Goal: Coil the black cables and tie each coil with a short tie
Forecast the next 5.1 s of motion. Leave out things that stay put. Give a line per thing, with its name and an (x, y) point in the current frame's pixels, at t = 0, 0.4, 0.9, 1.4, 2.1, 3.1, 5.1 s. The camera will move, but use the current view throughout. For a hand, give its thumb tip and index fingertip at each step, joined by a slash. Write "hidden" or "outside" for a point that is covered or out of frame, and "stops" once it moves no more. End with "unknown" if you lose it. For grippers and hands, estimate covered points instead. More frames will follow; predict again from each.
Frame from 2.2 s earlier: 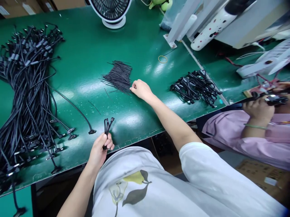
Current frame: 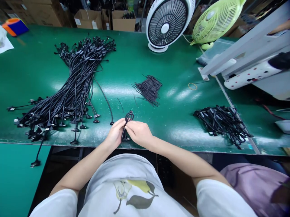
black cable: (127, 125) (128, 124) (133, 127) (131, 136) (130, 119) (215, 114) hidden
short black twist tie: (126, 125) (129, 125) (132, 129) (131, 135) hidden hidden hidden
left hand: (127, 122)/(128, 120) (130, 130)/(133, 133) (130, 127)/(134, 129) (126, 136)/(135, 137) (134, 135)/(130, 117) (112, 116)/(108, 116) (64, 118)/(68, 122)
right hand: (127, 126)/(128, 130) (133, 125)/(134, 131) (133, 129)/(133, 132) (131, 130)/(134, 136) (133, 128)/(132, 119) (207, 114)/(205, 107) unknown

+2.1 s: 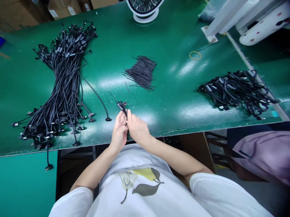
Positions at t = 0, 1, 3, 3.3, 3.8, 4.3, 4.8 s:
black cable: (124, 113) (222, 86) hidden hidden hidden hidden hidden
black cable: hidden hidden (87, 81) (108, 114) (96, 109) (113, 117) (119, 121)
left hand: (130, 129)/(125, 111) (104, 113)/(101, 114) (53, 128)/(59, 130) (110, 132)/(115, 130) (69, 120)/(75, 118) (110, 124)/(116, 123) (118, 125)/(120, 128)
right hand: (129, 121)/(128, 111) (212, 88)/(209, 80) unknown

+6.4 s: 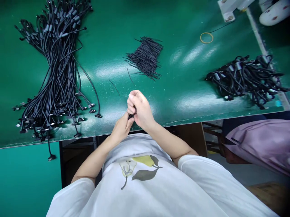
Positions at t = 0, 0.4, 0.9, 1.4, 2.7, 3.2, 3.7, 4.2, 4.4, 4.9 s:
black cable: (131, 115) (130, 122) (132, 118) (129, 125) (111, 104) (112, 101) (112, 102) (128, 107) (129, 106) (114, 107)
left hand: (134, 117)/(134, 115) (133, 127)/(133, 130) (137, 126)/(135, 125) (135, 123)/(135, 128) (114, 103)/(117, 107) (113, 101)/(119, 101) (122, 107)/(122, 109) (131, 117)/(132, 113) (131, 117)/(131, 122) (116, 110)/(119, 111)
right hand: (129, 94)/(131, 96) (126, 93)/(123, 103) (128, 87)/(124, 98) (126, 95)/(128, 102) (118, 121)/(117, 117) (120, 112)/(121, 112) (121, 111)/(124, 107) (121, 105)/(120, 110) (120, 105)/(118, 112) (119, 91)/(120, 90)

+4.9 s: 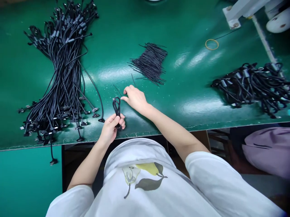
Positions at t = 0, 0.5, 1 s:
short black twist tie: (117, 90) (114, 95) (122, 117)
right hand: (122, 97)/(124, 95) (123, 99)/(123, 97) (126, 117)/(123, 116)

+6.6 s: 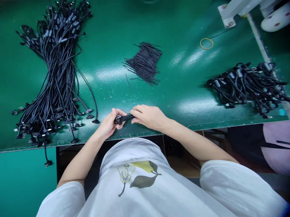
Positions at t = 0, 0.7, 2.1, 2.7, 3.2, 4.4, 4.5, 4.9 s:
black cable: hidden hidden hidden (39, 84) (21, 79) (105, 99) (106, 97) (126, 119)
left hand: (117, 108)/(125, 116) (125, 116)/(125, 115) (70, 102)/(67, 97) (26, 90)/(31, 94) (13, 117)/(24, 114) (71, 111)/(79, 109) (75, 110)/(81, 105) (121, 124)/(125, 124)

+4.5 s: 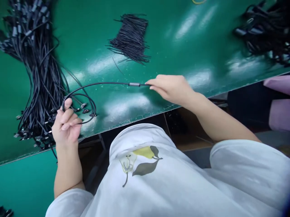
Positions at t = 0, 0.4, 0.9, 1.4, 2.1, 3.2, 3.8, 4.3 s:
black cable: (95, 86) (120, 104) (118, 103) (122, 114) (132, 113) (117, 96) (121, 96) hidden
short black twist tie: hidden hidden hidden hidden hidden (144, 59) (118, 104) hidden
left hand: (66, 105)/(72, 99) (116, 110)/(121, 109) (118, 108)/(123, 112) (130, 120)/(132, 120) (134, 114)/(135, 120) (121, 101)/(124, 102) (123, 102)/(124, 95) (128, 114)/(127, 115)
right hand: (151, 89)/(147, 86) (127, 110)/(129, 114) unknown

